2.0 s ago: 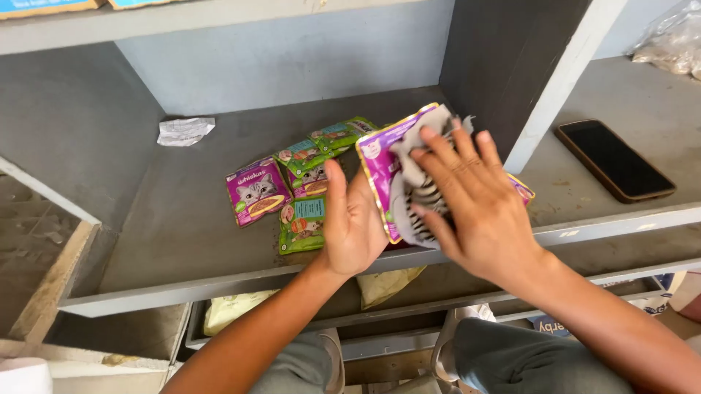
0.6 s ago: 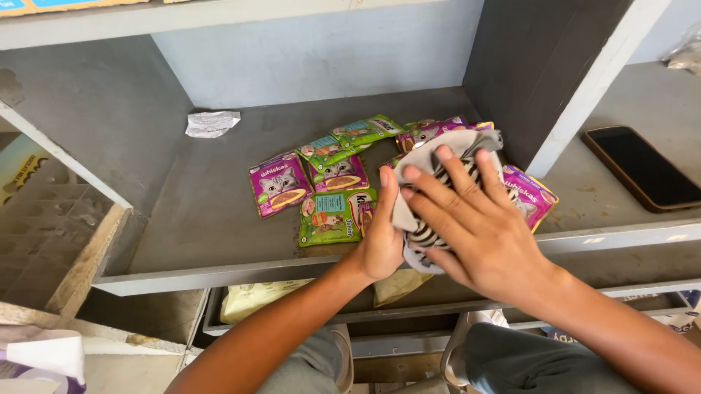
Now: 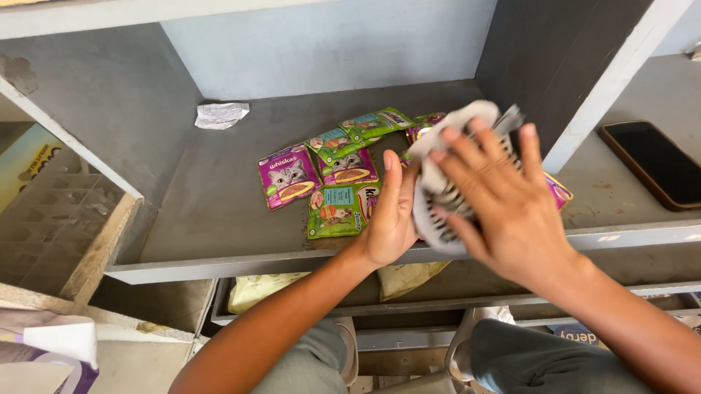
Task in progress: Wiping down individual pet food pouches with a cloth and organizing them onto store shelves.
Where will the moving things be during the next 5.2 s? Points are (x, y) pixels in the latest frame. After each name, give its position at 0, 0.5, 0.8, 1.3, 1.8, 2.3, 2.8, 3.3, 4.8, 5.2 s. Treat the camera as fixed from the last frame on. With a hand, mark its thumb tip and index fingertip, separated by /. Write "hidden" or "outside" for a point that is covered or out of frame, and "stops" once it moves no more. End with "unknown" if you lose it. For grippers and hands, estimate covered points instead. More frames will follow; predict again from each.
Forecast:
purple Whiskas cat food pouch: hidden (437, 162) (434, 165) (442, 170) (443, 172) (446, 173) (452, 189) (439, 172) (438, 167) (453, 178)
grey and black striped cloth: (460, 181) (442, 210) (442, 208) (455, 192) (463, 175) (457, 177) (452, 195) (439, 205) (435, 213) (450, 184)
left hand: (386, 155)/(456, 142) (391, 155)/(428, 144) (391, 153)/(430, 150) (399, 155)/(438, 149) (405, 157)/(441, 154) (387, 153)/(455, 141) (395, 156)/(464, 151) (373, 144)/(442, 131) (361, 147)/(440, 143) (377, 152)/(451, 149)
right hand: (438, 222)/(433, 163) (428, 237)/(426, 182) (428, 237)/(423, 178) (434, 236)/(428, 180) (441, 224)/(437, 165) (438, 227)/(429, 167) (437, 226)/(429, 168) (432, 233)/(421, 178) (427, 247)/(417, 190) (436, 232)/(427, 170)

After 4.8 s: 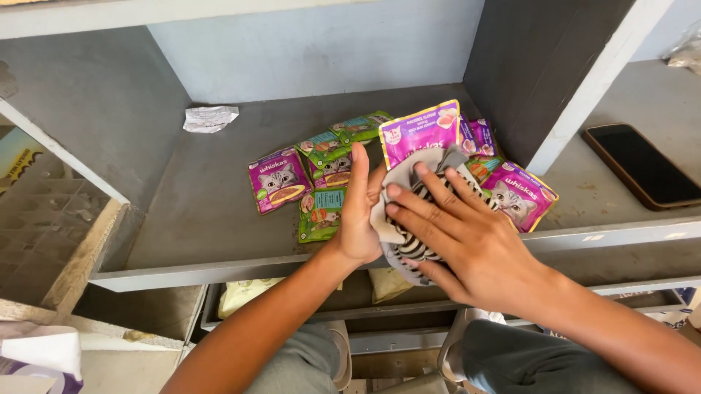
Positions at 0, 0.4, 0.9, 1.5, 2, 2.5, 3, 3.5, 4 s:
purple Whiskas cat food pouch: (425, 167) (440, 178) (441, 186) (412, 160) (427, 165) (420, 157) (421, 163) (415, 161) (417, 157)
grey and black striped cloth: (423, 213) (437, 184) (433, 199) (422, 210) (428, 203) (434, 184) (438, 198) (428, 211) (437, 187)
left hand: (348, 149)/(427, 144) (364, 154)/(438, 149) (376, 156)/(443, 151) (360, 143)/(420, 135) (362, 146)/(425, 138) (375, 150)/(417, 136) (381, 152)/(417, 144) (376, 147)/(416, 139) (379, 146)/(416, 134)
right hand: (416, 247)/(404, 190) (424, 232)/(414, 170) (424, 229)/(415, 171) (417, 242)/(402, 189) (417, 241)/(405, 187) (420, 238)/(415, 178) (427, 236)/(419, 177) (420, 252)/(401, 198) (426, 238)/(414, 182)

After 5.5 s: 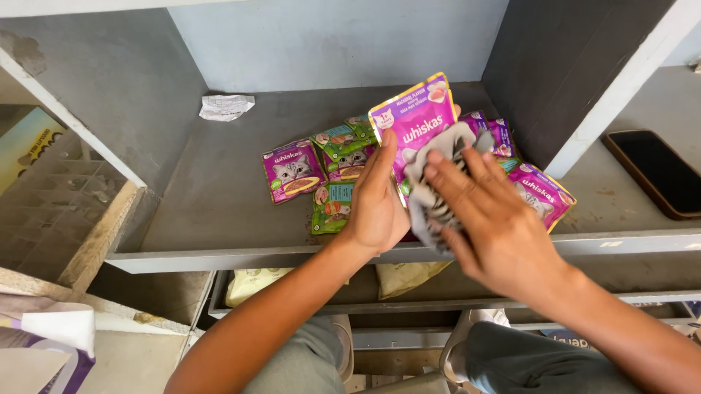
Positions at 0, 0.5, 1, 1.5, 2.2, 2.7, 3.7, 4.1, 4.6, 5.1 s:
purple Whiskas cat food pouch: (425, 144) (400, 133) (399, 131) (396, 129) (461, 173) (460, 170) (459, 164) (467, 178) (466, 169) (454, 162)
grey and black striped cloth: (447, 188) (432, 212) (436, 203) (450, 197) (453, 185) (468, 174) (454, 192) (455, 191) (464, 179) (511, 190)
left hand: (383, 133)/(435, 117) (348, 121)/(409, 90) (347, 120)/(410, 89) (348, 119)/(410, 87) (378, 138)/(462, 123) (398, 151)/(468, 148) (371, 140)/(455, 139) (382, 149)/(467, 144) (377, 143)/(466, 131) (420, 137)/(436, 107)
right hand: (436, 237)/(426, 183) (433, 252)/(412, 196) (438, 243)/(418, 188) (449, 231)/(426, 178) (444, 230)/(435, 172) (445, 221)/(443, 161) (442, 234)/(435, 177) (436, 233)/(435, 172) (433, 215)/(459, 138) (492, 185)/(496, 184)

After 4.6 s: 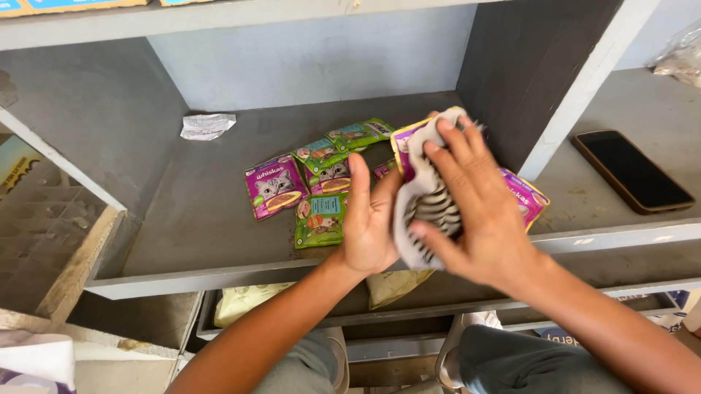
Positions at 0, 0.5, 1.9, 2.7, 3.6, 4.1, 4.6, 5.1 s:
purple Whiskas cat food pouch: (438, 181) (427, 174) (438, 180) (432, 180) (437, 181) (435, 182) (418, 173) (430, 178)
grey and black striped cloth: (436, 192) (484, 197) (441, 180) (444, 188) (444, 189) (435, 189) (416, 219) (438, 189)
left hand: (350, 161)/(435, 144) (391, 153)/(406, 123) (364, 175)/(430, 154) (349, 170)/(426, 154) (357, 169)/(435, 153) (358, 169)/(432, 155) (336, 162)/(414, 144) (345, 165)/(424, 150)
right hand: (410, 228)/(427, 153) (466, 194)/(470, 193) (408, 235)/(420, 158) (417, 236)/(425, 162) (417, 230)/(428, 158) (411, 240)/(413, 168) (401, 260)/(401, 187) (416, 236)/(423, 160)

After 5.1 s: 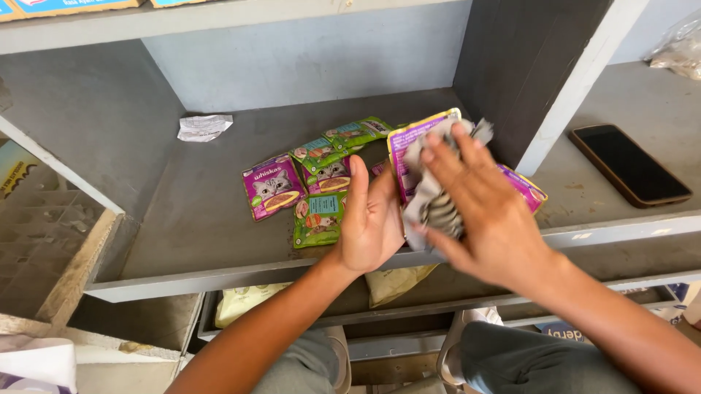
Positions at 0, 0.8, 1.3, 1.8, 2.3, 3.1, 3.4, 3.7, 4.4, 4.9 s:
purple Whiskas cat food pouch: (434, 175) (423, 166) (415, 164) (425, 171) (424, 170) (411, 160) (416, 163) (421, 167) (405, 158) (415, 165)
grey and black striped cloth: (442, 186) (432, 190) (418, 212) (426, 201) (433, 184) (412, 208) (424, 203) (419, 208) (424, 199) (421, 208)
left hand: (348, 162)/(428, 146) (344, 154)/(418, 137) (336, 153)/(414, 135) (346, 158)/(418, 140) (348, 154)/(421, 137) (335, 152)/(409, 137) (337, 154)/(412, 136) (344, 154)/(418, 139) (349, 151)/(404, 134) (380, 159)/(417, 153)
right hand: (420, 233)/(427, 157) (420, 250)/(406, 178) (417, 263)/(400, 198) (422, 249)/(410, 183) (424, 237)/(414, 170) (409, 261)/(396, 195) (415, 253)/(404, 186) (417, 257)/(398, 195) (420, 250)/(406, 185) (422, 257)/(405, 193)

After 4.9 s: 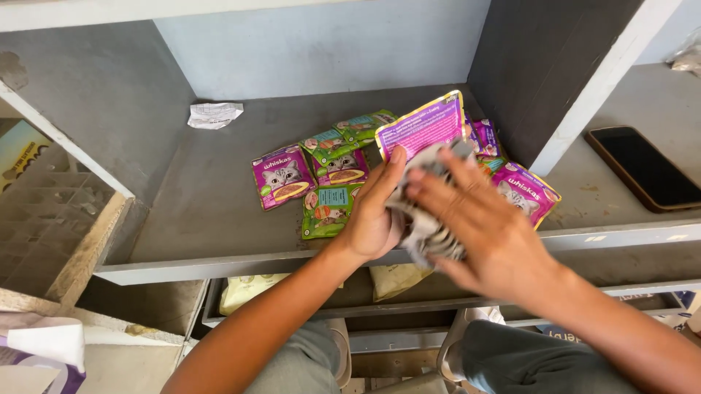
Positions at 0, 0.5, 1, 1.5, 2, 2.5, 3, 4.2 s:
purple Whiskas cat food pouch: (429, 159) (425, 151) (411, 142) (386, 136) (435, 159) (454, 172) (506, 132) outside
grey and black striped cloth: (434, 202) (439, 199) (439, 183) (424, 216) (429, 214) (458, 171) (512, 208) (600, 202)
left hand: (393, 152)/(432, 146) (383, 143)/(430, 129) (368, 134)/(424, 117) (334, 123)/(402, 97) (379, 136)/(438, 119) (372, 143)/(457, 140) (469, 148)/(480, 77) outside
right hand: (432, 253)/(418, 187) (433, 253)/(421, 185) (436, 239)/(423, 174) (427, 259)/(402, 208) (431, 239)/(402, 215) (429, 235)/(437, 157) (479, 196)/(485, 165) (584, 207)/(590, 195)

